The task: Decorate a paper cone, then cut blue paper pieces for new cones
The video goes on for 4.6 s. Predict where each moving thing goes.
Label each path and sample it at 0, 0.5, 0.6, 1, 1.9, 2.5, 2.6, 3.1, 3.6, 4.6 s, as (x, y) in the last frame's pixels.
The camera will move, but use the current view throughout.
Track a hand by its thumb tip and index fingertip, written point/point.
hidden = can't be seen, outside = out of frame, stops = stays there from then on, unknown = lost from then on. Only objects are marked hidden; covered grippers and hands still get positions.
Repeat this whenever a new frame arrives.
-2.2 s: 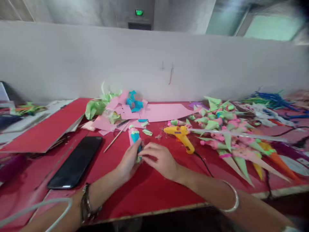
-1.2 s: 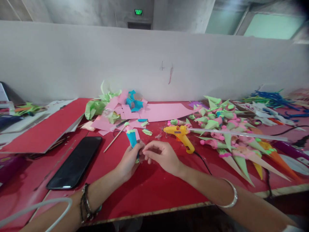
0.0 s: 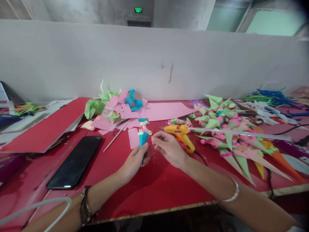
blue paper cone with pink swirl top: (143, 139) (146, 139) (147, 139) (148, 141) (152, 143) (153, 146) (153, 148) (151, 152) (152, 152) (161, 138)
left hand: (149, 143)/(147, 155) (150, 144)/(148, 154) (151, 145)/(149, 156) (154, 148)/(150, 158) (156, 153)/(154, 167) (162, 160)/(156, 170) (163, 163)/(157, 171) (163, 171)/(160, 178) (164, 173)/(157, 178) (164, 163)/(158, 174)
right hand: (152, 139)/(153, 139) (154, 137)/(154, 134) (153, 138)/(154, 135) (153, 139)/(156, 135) (154, 136)/(155, 130) (157, 133)/(152, 132) (157, 135)/(149, 132) (156, 140)/(147, 137) (155, 139)/(147, 137) (162, 130)/(162, 124)

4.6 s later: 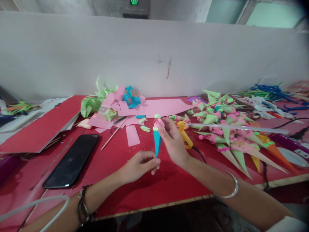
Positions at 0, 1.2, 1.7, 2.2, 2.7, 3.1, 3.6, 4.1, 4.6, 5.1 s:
blue paper cone with pink swirl top: (158, 135) (159, 134) (156, 137) (158, 136) (156, 138) (153, 138) (152, 139) (144, 130) (137, 128) (141, 129)
small lump of light green clay: hidden (150, 156) (149, 159) (149, 159) (146, 155) hidden hidden hidden (143, 144) (144, 146)
left hand: (162, 160)/(156, 170) (155, 151)/(157, 146) (154, 149)/(158, 157) (154, 149)/(157, 155) (157, 154)/(158, 162) (156, 152)/(156, 159) (156, 152)/(155, 156) (144, 138)/(147, 144) (139, 134)/(142, 141) (141, 137)/(144, 145)
right hand: (159, 126)/(159, 121) (161, 126)/(160, 118) (154, 133)/(158, 122) (156, 130)/(160, 121) (154, 131)/(160, 121) (150, 138)/(156, 125) (152, 136)/(153, 119) (153, 132)/(148, 125) (145, 147)/(143, 142) (146, 144)/(146, 147)

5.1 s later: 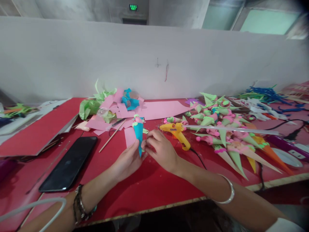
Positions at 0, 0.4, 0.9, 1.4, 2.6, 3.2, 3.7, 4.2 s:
blue paper cone with pink swirl top: (139, 131) (137, 130) (139, 131) (141, 134) (145, 136) (146, 138) (147, 140) (147, 142)
left hand: (139, 139)/(142, 146) (140, 138)/(143, 148) (142, 140)/(145, 147) (144, 144)/(148, 149) (148, 150)/(150, 156) (150, 151)/(151, 158) (151, 153)/(149, 162) (148, 152)/(153, 153)
right hand: (144, 145)/(144, 148) (146, 140)/(146, 144) (149, 136)/(146, 137) (151, 134)/(147, 130) (156, 129)/(155, 129) (153, 132)/(154, 130) (152, 133)/(154, 126) (149, 137)/(148, 129)

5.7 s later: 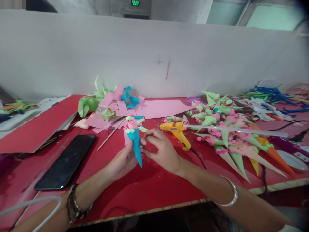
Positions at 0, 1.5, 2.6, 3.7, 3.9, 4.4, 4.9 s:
blue paper cone with pink swirl top: (134, 139) (138, 139) (145, 149) (148, 148) (147, 149) stops
left hand: (132, 140)/(144, 144) (138, 139)/(145, 149) (147, 154)/(149, 163) (89, 149)/(89, 132) (98, 145)/(88, 127) (95, 144)/(89, 128) (91, 147)/(86, 132)
right hand: (141, 148)/(142, 147) (149, 134)/(146, 132) (147, 135)/(142, 138) (149, 133)/(145, 136) (147, 134)/(143, 137) (146, 136)/(141, 138) (146, 137)/(141, 139)

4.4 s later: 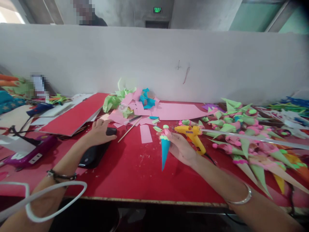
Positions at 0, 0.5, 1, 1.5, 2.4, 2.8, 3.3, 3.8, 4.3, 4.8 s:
blue paper cone with pink swirl top: (165, 146) (165, 146) (163, 145) (161, 147) stops
left hand: (117, 135)/(113, 122) (113, 138)/(110, 124) (161, 145)/(159, 147) (165, 152)/(163, 155) (162, 151)/(162, 153) (163, 156)/(161, 155) (159, 159)/(157, 156) (163, 154)/(160, 156) (162, 149)/(161, 153) (162, 152)/(159, 160)
right hand: (166, 133)/(161, 135) (166, 134)/(160, 135) (165, 136)/(161, 134) (161, 141)/(158, 136) (166, 131)/(162, 137) (161, 139)/(158, 138) (159, 139)/(160, 140) (162, 134)/(161, 134) (161, 135)/(161, 134) (160, 136)/(160, 135)

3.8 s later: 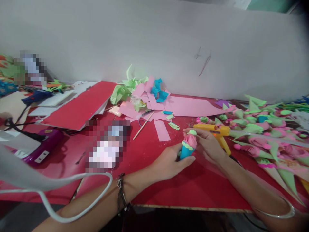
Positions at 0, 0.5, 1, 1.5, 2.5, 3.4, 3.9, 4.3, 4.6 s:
small lump of light green clay: hidden hidden (178, 155) (178, 151) (178, 150) (176, 153) (176, 153) (176, 152) (170, 151)
left hand: (195, 157)/(189, 158) (192, 151)/(187, 154) (194, 155)/(187, 163) (192, 154)/(186, 158) (198, 151)/(187, 156) (193, 154)/(186, 157) (192, 154)/(186, 159) (192, 154)/(185, 158) (184, 149)/(179, 153)
right hand: (190, 134)/(187, 133) (191, 135)/(187, 132) (189, 136)/(187, 134) (190, 135)/(189, 133) (193, 138)/(193, 137) (188, 141)/(190, 136) (189, 141)/(185, 129) (189, 140)/(188, 127) (192, 136)/(189, 126)

